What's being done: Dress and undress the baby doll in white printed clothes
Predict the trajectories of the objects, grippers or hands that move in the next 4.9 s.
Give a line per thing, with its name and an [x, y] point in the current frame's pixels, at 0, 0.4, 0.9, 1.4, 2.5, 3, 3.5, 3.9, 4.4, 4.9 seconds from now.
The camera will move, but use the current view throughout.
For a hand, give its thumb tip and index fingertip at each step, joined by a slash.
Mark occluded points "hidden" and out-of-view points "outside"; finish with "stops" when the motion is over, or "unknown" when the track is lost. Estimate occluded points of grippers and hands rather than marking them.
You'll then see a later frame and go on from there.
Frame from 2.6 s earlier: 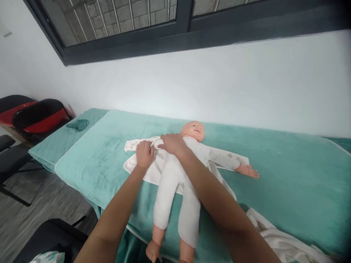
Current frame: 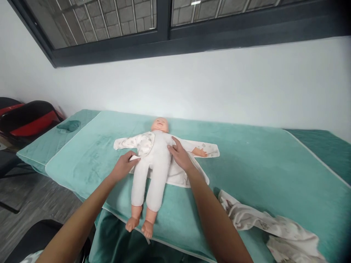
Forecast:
baby doll: [154, 156] [154, 157] [154, 156] [153, 158] [153, 157] [152, 157] [147, 153] [153, 155] [151, 157] [151, 157]
white printed baby shirt: [158, 155] [157, 155] [158, 155] [159, 156] [159, 155] [162, 153] [165, 152] [160, 151] [158, 151] [154, 150]
left hand: [141, 160]/[138, 162] [133, 151]/[133, 144] [119, 145]/[118, 140] [109, 148]/[110, 141] [156, 140]/[161, 134] [180, 141]/[187, 141] [178, 140]/[180, 136] [175, 125]/[175, 126] [160, 129]/[164, 127] [150, 145]/[152, 136]
right hand: [168, 145]/[172, 137] [169, 146]/[172, 137] [169, 146]/[172, 137] [199, 144]/[198, 140] unknown

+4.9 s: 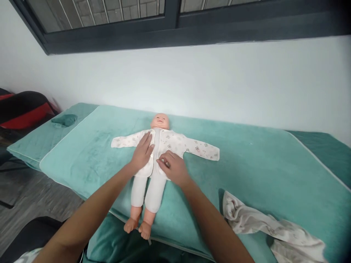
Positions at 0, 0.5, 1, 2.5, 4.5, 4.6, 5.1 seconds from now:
white printed baby shirt: [157, 149] [139, 157] [135, 162] [136, 154] [147, 152] [145, 155] [125, 171]
white printed baby pants: [271, 229] [271, 229] [271, 229] [271, 229] [271, 229] [271, 229] [262, 225]
left hand: [153, 144]/[154, 134] [134, 157]/[137, 154] [134, 163]/[137, 161] [119, 144]/[119, 134] [140, 143]/[141, 141] [137, 143]/[138, 142] [133, 150]/[137, 151]
right hand: [159, 160]/[160, 162] [179, 176]/[183, 171] [176, 175]/[174, 168] [173, 145]/[175, 150] [192, 189]/[189, 183] [205, 201]/[199, 193] [276, 247]/[277, 235]

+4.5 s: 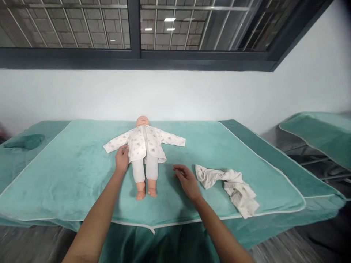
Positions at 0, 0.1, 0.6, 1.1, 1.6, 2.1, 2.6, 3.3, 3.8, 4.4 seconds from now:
white printed baby pants: [230, 186] [230, 186] [220, 182] [165, 165] [134, 165] [140, 177] [138, 176] [139, 181] [140, 197] [147, 214]
left hand: [128, 148]/[128, 147] [125, 148]/[126, 148] [125, 154]/[127, 155] [168, 179]/[163, 163] [113, 138]/[109, 133] [126, 151]/[127, 144] [119, 144]/[131, 147] [136, 158]/[145, 161] [142, 168]/[146, 166] [151, 190]/[155, 185]
right hand: [177, 171]/[174, 168] [187, 176]/[182, 172] [228, 189]/[228, 183] [166, 149]/[163, 139] [139, 155]/[134, 135] [125, 147]/[137, 153] [142, 136]/[148, 151] [143, 141]/[138, 147] [147, 182]/[144, 184] [158, 196]/[153, 196]

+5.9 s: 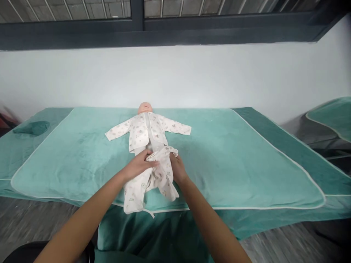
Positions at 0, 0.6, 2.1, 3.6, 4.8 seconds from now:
white printed baby pants: [150, 178] [152, 166] [148, 162] [150, 161] [148, 169]
left hand: [159, 162]/[156, 157] [152, 141]/[154, 139] [146, 131]/[145, 137] [151, 141]/[149, 149] [141, 158]/[140, 157]
right hand: [168, 152]/[164, 151] [168, 146]/[166, 147] [149, 149]/[143, 138] [152, 142]/[148, 143] [142, 159]/[145, 153]

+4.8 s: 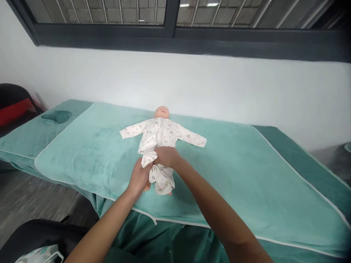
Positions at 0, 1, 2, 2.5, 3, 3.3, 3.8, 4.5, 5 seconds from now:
white printed baby pants: [158, 172] [156, 184] [160, 183] [152, 182] [153, 181] [150, 175] [149, 176] [153, 172] [150, 172]
left hand: [154, 161]/[153, 159] [144, 184]/[147, 183] [152, 191]/[156, 175] [141, 176]/[141, 171] [138, 170]/[139, 172] [135, 161]/[135, 165] [137, 154]/[137, 158] [139, 163]/[136, 168] [138, 163]/[134, 170]
right hand: [153, 161]/[156, 156] [158, 166]/[158, 164] [159, 169]/[157, 169] [150, 177]/[154, 173] unknown

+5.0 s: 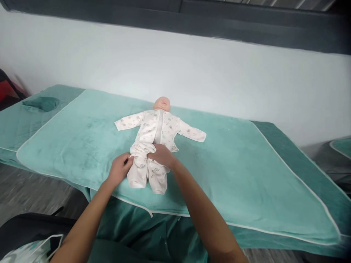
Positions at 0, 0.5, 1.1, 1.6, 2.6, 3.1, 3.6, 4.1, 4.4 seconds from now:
white printed baby pants: [147, 167] [149, 166] [150, 166] [149, 168] [149, 168] [148, 171] [148, 173] [150, 167] [154, 166]
left hand: [135, 158]/[130, 166] [135, 150]/[133, 156] [136, 165]/[135, 172] [129, 151]/[130, 153] [119, 133]/[119, 133] [137, 153]/[135, 156] [137, 160]/[135, 161] [137, 148]/[135, 149] [142, 142]/[142, 144]
right hand: [149, 155]/[148, 155] [151, 149]/[148, 148] [151, 149]/[152, 151] [159, 150]/[159, 146] [197, 149]/[198, 154] [165, 160]/[166, 160] [164, 162]/[170, 166] [173, 151]/[174, 157] [173, 153]/[175, 160]

